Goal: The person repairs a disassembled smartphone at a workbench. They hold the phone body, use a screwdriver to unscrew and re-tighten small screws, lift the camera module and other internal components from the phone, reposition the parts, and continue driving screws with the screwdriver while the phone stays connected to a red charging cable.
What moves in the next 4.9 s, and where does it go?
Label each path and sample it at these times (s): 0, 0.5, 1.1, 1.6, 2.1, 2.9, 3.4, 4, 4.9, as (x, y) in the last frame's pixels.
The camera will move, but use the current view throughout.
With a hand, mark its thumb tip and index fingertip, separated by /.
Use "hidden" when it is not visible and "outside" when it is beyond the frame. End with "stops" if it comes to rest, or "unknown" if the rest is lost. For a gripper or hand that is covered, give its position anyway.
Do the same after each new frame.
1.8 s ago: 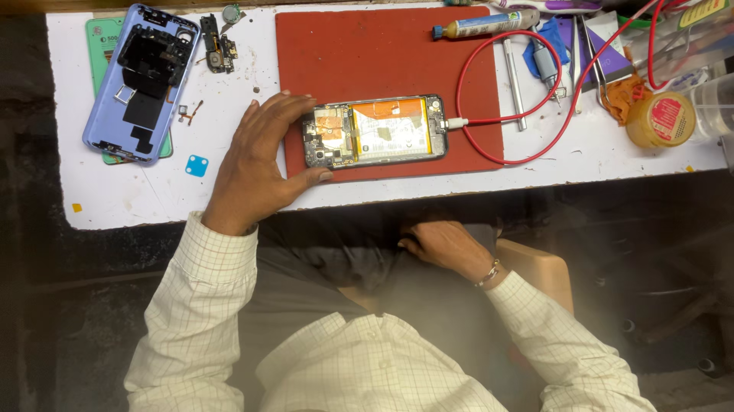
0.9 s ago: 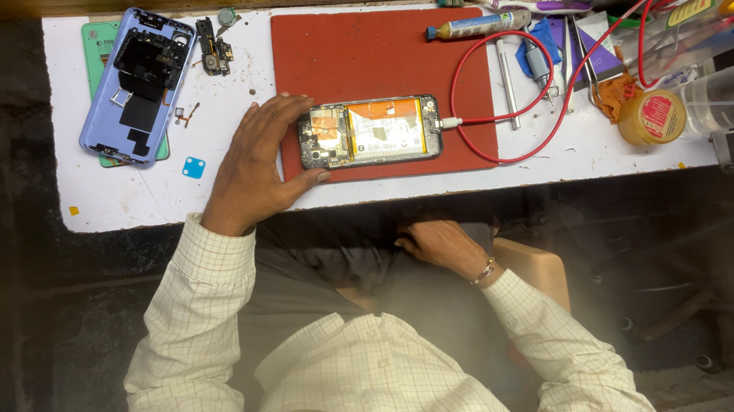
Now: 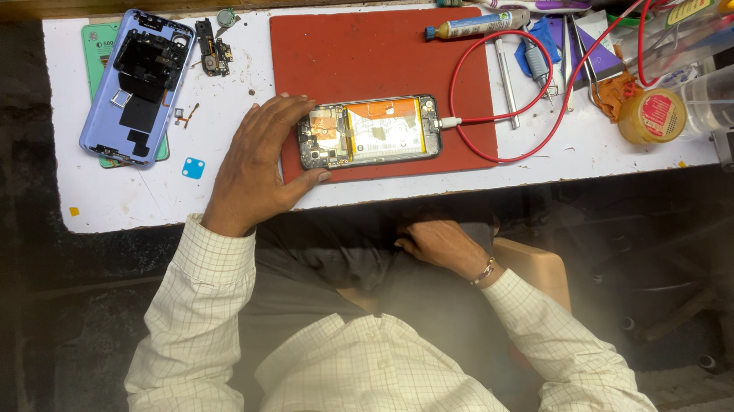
left hand: (329, 179)/(310, 105) (329, 179)/(310, 104) (330, 179)/(309, 104) (329, 153)/(303, 94) (301, 192)/(284, 172) (311, 327)/(303, 337) (312, 326)/(305, 335) (340, 260)/(333, 256) (412, 174)/(416, 137)
right hand: (401, 244)/(402, 234) (400, 244)/(401, 233) (401, 244)/(401, 233) (400, 234)/(402, 222) (456, 226)/(458, 211) (526, 204)/(547, 176) (513, 218)/(544, 190) (519, 250)/(550, 223) (442, 138)/(444, 128)

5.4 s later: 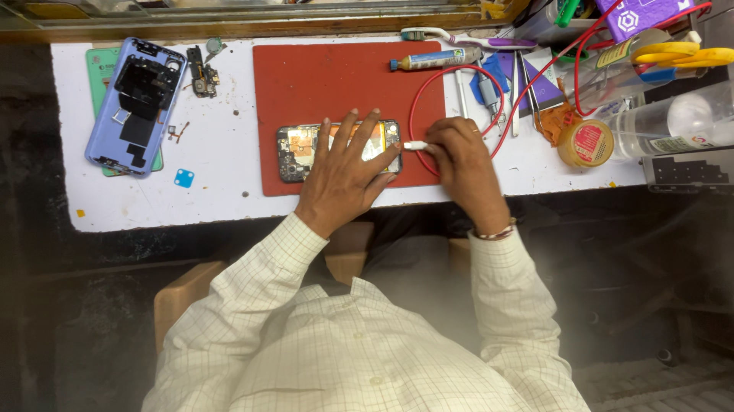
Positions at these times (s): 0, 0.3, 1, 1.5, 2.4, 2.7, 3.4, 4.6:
red charging cable: (501, 109) (512, 111) (520, 112) stops
narrow black speaker module: (202, 73) (202, 73) (202, 73) (202, 73) (204, 72) (202, 72) (138, 134) (171, 164)
left hand: (393, 176)/(396, 147) (396, 169)/(400, 142) (259, 167)/(251, 154) (235, 94)/(209, 17) (233, 89)/(226, 22) (226, 73)/(225, 34) (169, 117)/(169, 103) (216, 145)/(211, 134)
right hand: (429, 147)/(430, 142) (452, 136)/(452, 130) (502, 142)/(508, 128) (497, 145)/(502, 137) (496, 147)/(497, 137) (496, 146)/(496, 138) (357, 124)/(358, 107) outside

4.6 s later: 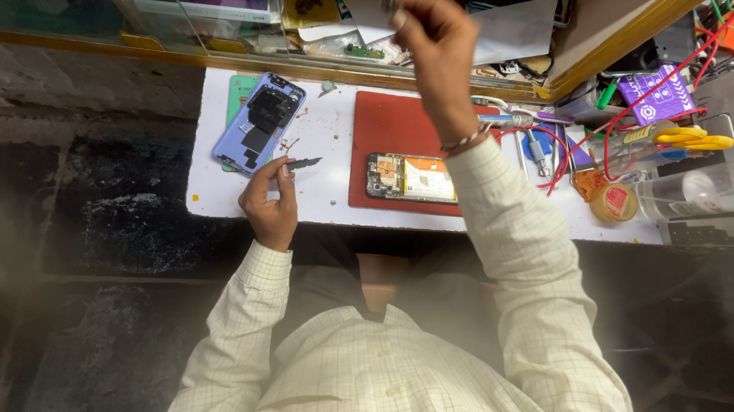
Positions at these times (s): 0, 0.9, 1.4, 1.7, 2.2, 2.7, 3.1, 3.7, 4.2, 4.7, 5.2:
narrow black speaker module: (302, 164) (305, 166) (365, 189) (426, 198) (431, 194) (457, 209) (462, 181) (446, 178) stops
left hand: (285, 168)/(284, 159) (288, 171)/(288, 161) (347, 181)/(350, 171) (410, 184)/(415, 175) (416, 176)/(419, 173) (444, 224)/(437, 215) (439, 213)/(431, 190) (439, 211)/(433, 167) stops

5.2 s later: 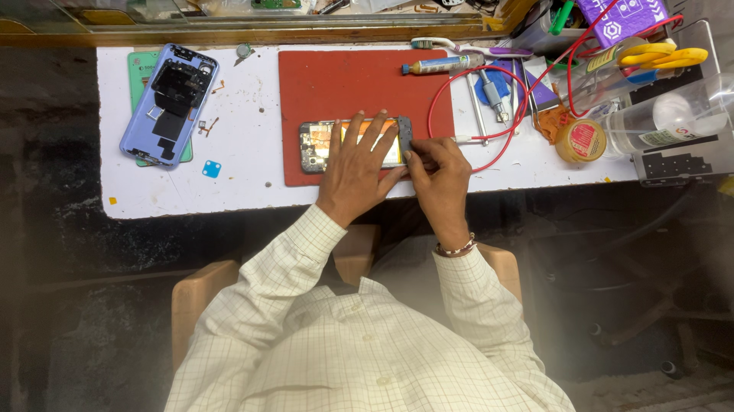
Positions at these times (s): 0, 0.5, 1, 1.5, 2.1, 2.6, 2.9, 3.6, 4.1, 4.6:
opened smartphone body: (356, 145) (354, 145) (353, 145) (354, 146) (355, 145) (359, 128) (360, 124) (346, 137) (351, 137) (373, 145)
narrow black speaker module: (405, 138) (404, 140) (404, 142) (402, 143) (401, 143) (396, 110) (385, 94) (366, 110) (370, 108) (406, 125)
left hand: (402, 170)/(392, 125) (403, 164)/(398, 114) (400, 162)/(401, 121) (401, 166)/(399, 132) (395, 173)/(399, 132) (394, 147)/(386, 113) (377, 119)/(350, 61) (348, 110)/(348, 96) (351, 108)/(351, 93) (389, 124)/(390, 106)
right hand: (410, 152)/(413, 143) (415, 151)/(413, 142) (417, 158)/(414, 146) (416, 167)/(411, 153) (414, 167)/(410, 151) (402, 138)/(401, 125) (398, 118)/(401, 103) (383, 129)/(387, 107) (389, 124)/(393, 109) (418, 140)/(422, 125)

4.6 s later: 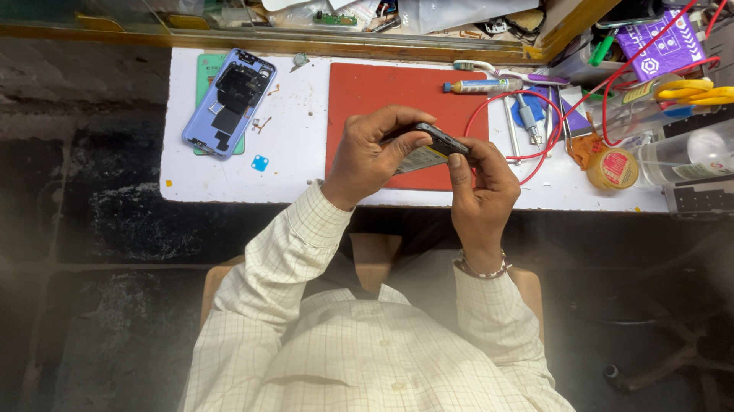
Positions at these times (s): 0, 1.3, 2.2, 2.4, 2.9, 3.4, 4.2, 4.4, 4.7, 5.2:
opened smartphone body: (422, 149) (411, 161) (425, 148) (427, 134) (398, 152) stops
narrow black speaker module: (442, 140) (430, 159) (451, 142) (478, 121) (447, 149) stops
left hand: (426, 137)/(428, 121) (407, 154)/(413, 140) (429, 138)/(437, 111) (413, 164)/(404, 85) (369, 187)/(368, 119) (369, 187)/(363, 120) (355, 170)/(342, 112) (291, 123)/(270, 95) (259, 105)/(235, 68) (246, 107)/(238, 59)
right hand: (451, 155)/(456, 141) (413, 161)/(431, 160) (447, 150)/(451, 141) (476, 134)/(471, 130) (447, 160)/(454, 148) (444, 171)/(450, 146) (444, 169)/(447, 142) (447, 167)/(451, 140) (452, 166)/(456, 140) (455, 165)/(458, 146)

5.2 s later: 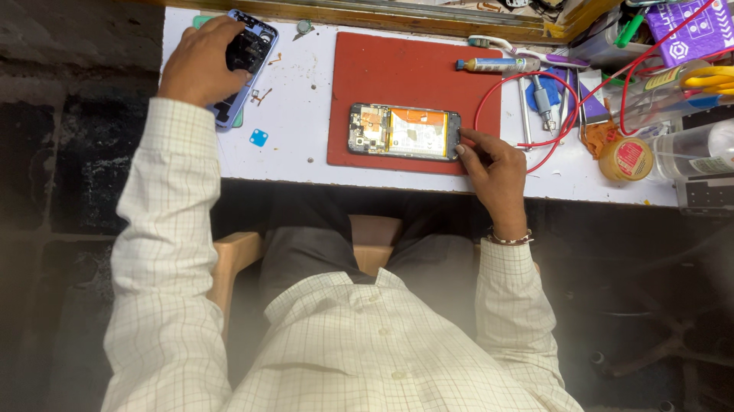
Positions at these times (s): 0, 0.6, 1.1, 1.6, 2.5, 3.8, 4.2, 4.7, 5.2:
opened smartphone body: (404, 132) (404, 132) (404, 132) (404, 132) (408, 133) (405, 135) (405, 135) (403, 133) (389, 135)
narrow black speaker module: (454, 134) (454, 134) (454, 134) (454, 134) (454, 134) (454, 134) (454, 134) (453, 136) (439, 135)
black motherboard and camera cover: (245, 51) (248, 62) (231, 22) (273, 33) (372, 132) (361, 81) stops
left hand: (245, 77)/(237, 24) (250, 67)/(250, 36) (211, 6)/(199, 10) (253, 23)/(246, 21) (348, 141)/(356, 131) (352, 102)/(350, 63) (297, 42)/(287, 30) (310, 27)/(293, 18) (318, 31)/(305, 26)
right hand: (461, 148)/(464, 128) (464, 146)/(469, 131) (467, 146)/(471, 133) (467, 145)/(470, 134) (465, 148)/(468, 136) (464, 149)/(467, 139) (464, 148)/(467, 140) (434, 163)/(463, 117) (414, 164)/(441, 106)

